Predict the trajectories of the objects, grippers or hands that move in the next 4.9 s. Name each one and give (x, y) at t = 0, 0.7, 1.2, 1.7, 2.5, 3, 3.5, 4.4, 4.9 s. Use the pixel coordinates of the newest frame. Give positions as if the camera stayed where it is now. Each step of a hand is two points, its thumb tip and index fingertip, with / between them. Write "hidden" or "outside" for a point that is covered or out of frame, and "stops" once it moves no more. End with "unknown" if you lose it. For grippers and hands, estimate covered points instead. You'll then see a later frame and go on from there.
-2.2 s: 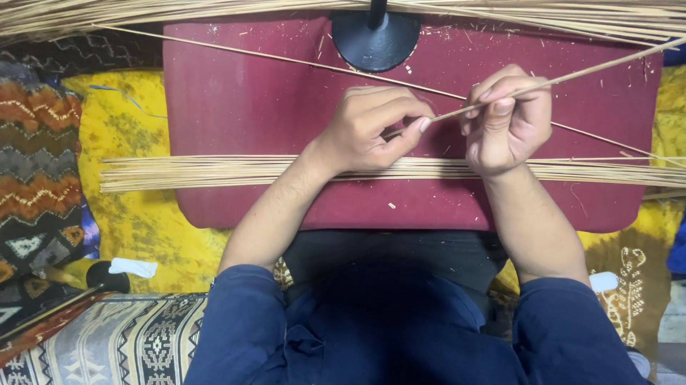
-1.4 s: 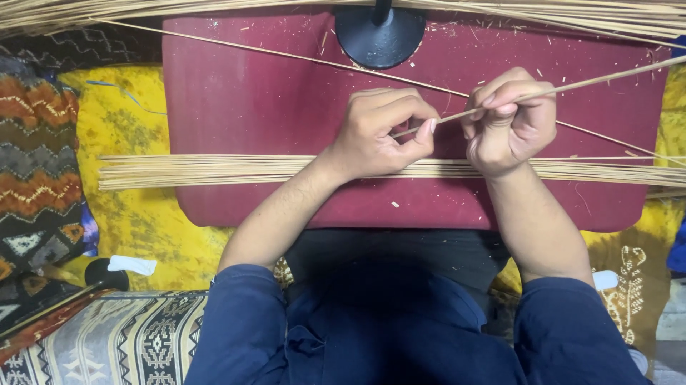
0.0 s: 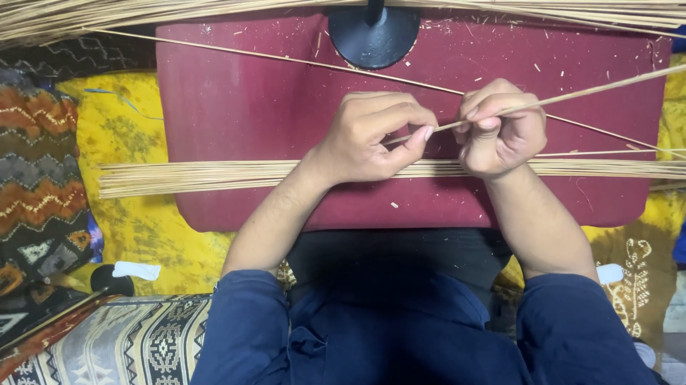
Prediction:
thin rattan strip: (541, 103) (539, 93) (547, 87) (549, 82) (521, 93) (534, 54) (489, 60) (485, 49) (540, 50)
left hand: (427, 124)/(435, 128) (429, 123)/(439, 119) (423, 124)/(428, 116) (417, 118)/(427, 109) (350, 49)/(369, 37) (408, 96)/(419, 98) (398, 105)/(410, 105) (401, 110)/(410, 99) (401, 119)/(410, 112)
right hand: (493, 117)/(475, 116) (479, 111)/(465, 109) (464, 109)/(449, 108) (464, 103)/(446, 105) (506, 92)/(502, 89) (586, 38)/(580, 29) (603, 13)/outside (440, 79)/(451, 45) (454, 87)/(448, 93)

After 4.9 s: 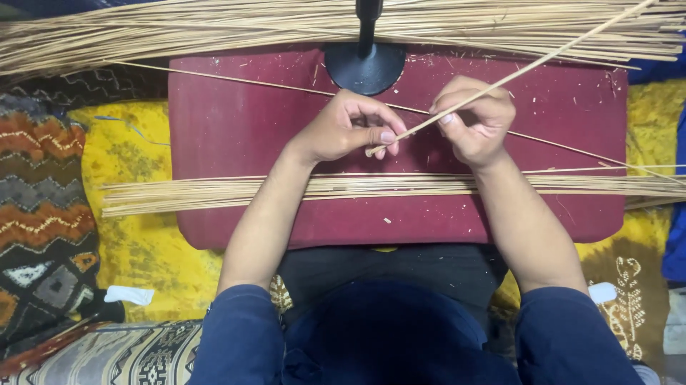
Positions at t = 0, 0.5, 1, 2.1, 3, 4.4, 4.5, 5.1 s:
thin rattan strip: (509, 78) (509, 73) (468, 73) (497, 64) (504, 59) (543, 31) (536, 31) (550, 36)
left hand: (394, 139)/(402, 133) (390, 133)/(396, 131) (406, 150)/(414, 142) (391, 142)/(399, 132) (407, 130)/(415, 127) (403, 121)/(414, 121) stops
right hand: (439, 110)/(434, 116) (439, 119)/(428, 99) (437, 114)/(435, 119) (501, 69)/(505, 57) (473, 86)/(471, 82) (484, 56)/(512, 41) (482, 55)/(508, 42) (479, 66)/(486, 64)

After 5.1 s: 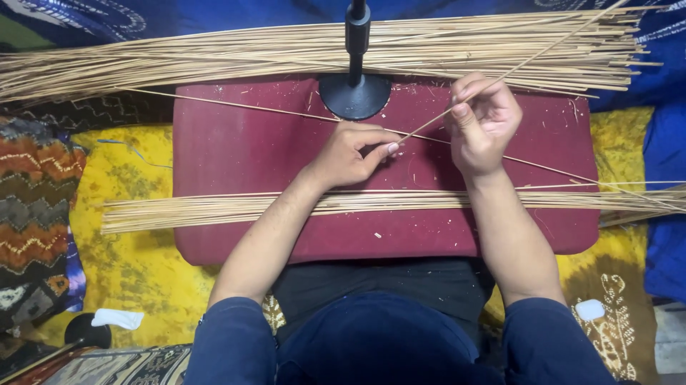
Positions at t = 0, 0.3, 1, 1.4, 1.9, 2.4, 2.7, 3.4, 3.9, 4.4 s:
thin rattan strip: (510, 72) (504, 72) (488, 78) (500, 80) (476, 73) (491, 76) (490, 75) (505, 77) (509, 78) (499, 75)
right hand: (456, 96)/(462, 95) (446, 103)/(444, 105) (451, 108)/(444, 104) (453, 116)/(452, 112) (444, 100)/(447, 105) (444, 108)/(446, 113) (444, 106)/(442, 111) (445, 115)/(441, 119) (446, 116)/(443, 120) (453, 109)/(445, 111)

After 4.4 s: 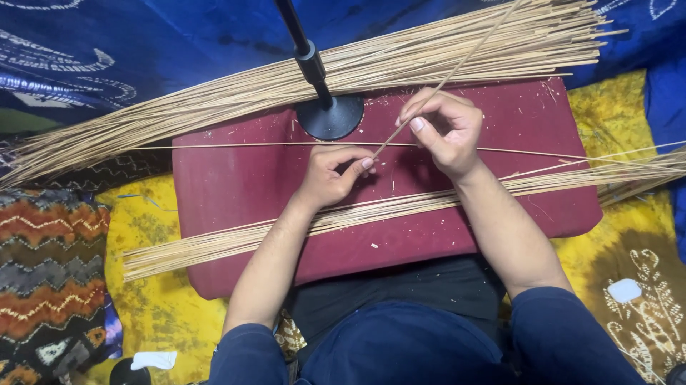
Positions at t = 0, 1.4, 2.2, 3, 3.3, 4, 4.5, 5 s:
thin rattan strip: (448, 78) (452, 81) (463, 81) (447, 81) (447, 82) (437, 83) (434, 82) (445, 83)
right hand: (411, 117)/(406, 120) (404, 127)/(397, 131) (419, 123)/(407, 131) (413, 118)/(405, 129) (411, 120)/(403, 131) (410, 118)/(400, 115) (412, 115)/(400, 117) (412, 121)/(403, 124)

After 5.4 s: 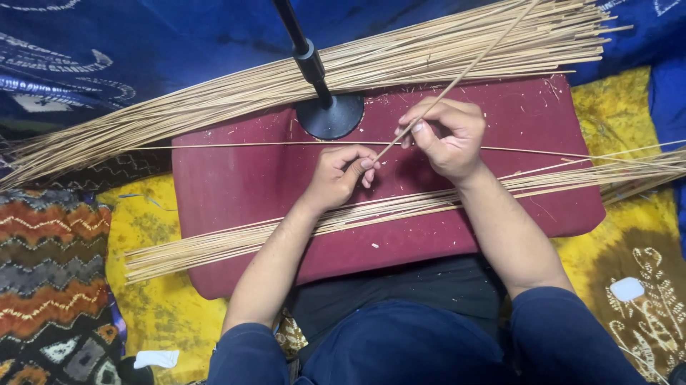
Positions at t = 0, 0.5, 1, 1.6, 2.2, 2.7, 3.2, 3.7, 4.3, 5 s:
thin rattan strip: (458, 79) (450, 75) (471, 75) (407, 88) (340, 150) (350, 173) (351, 198) (349, 204) (350, 208) (356, 201)
left hand: (371, 155)/(379, 168) (367, 151)/(374, 156) (361, 149)/(368, 149) (233, 135)/(239, 139) (282, 163)/(278, 173) (287, 169)/(279, 171) (296, 172)/(288, 176) stops
right hand: (413, 119)/(403, 123) (406, 123)/(400, 113) (410, 119)/(438, 76) (562, 54)/(666, 46) (497, 80)/(595, 53) (382, 178)/(364, 183) (367, 244)/(348, 249) (348, 243)/(346, 258) (378, 280)/(378, 306) (372, 252)/(375, 294)

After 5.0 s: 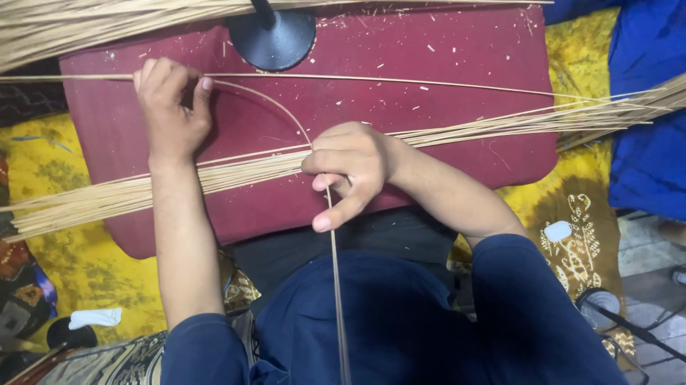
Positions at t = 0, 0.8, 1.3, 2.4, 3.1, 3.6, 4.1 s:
thin rattan strip: (295, 120) (289, 131) (267, 79) (278, 93) (286, 144) (311, 174) (372, 161)
left hand: (212, 77)/(204, 83) (212, 86)/(205, 89) (208, 86)/(206, 89) (233, 98)/(237, 103) (184, 160)/(194, 166) (207, 186)/(173, 177) (324, 161)/(319, 152)
right hand: (311, 181)/(312, 229) (322, 196)/(320, 192) (390, 44)/(408, 11) (356, 59)/(353, 53) (451, 108)/(443, 107) (455, 152)/(449, 151) (435, 153)/(425, 155)

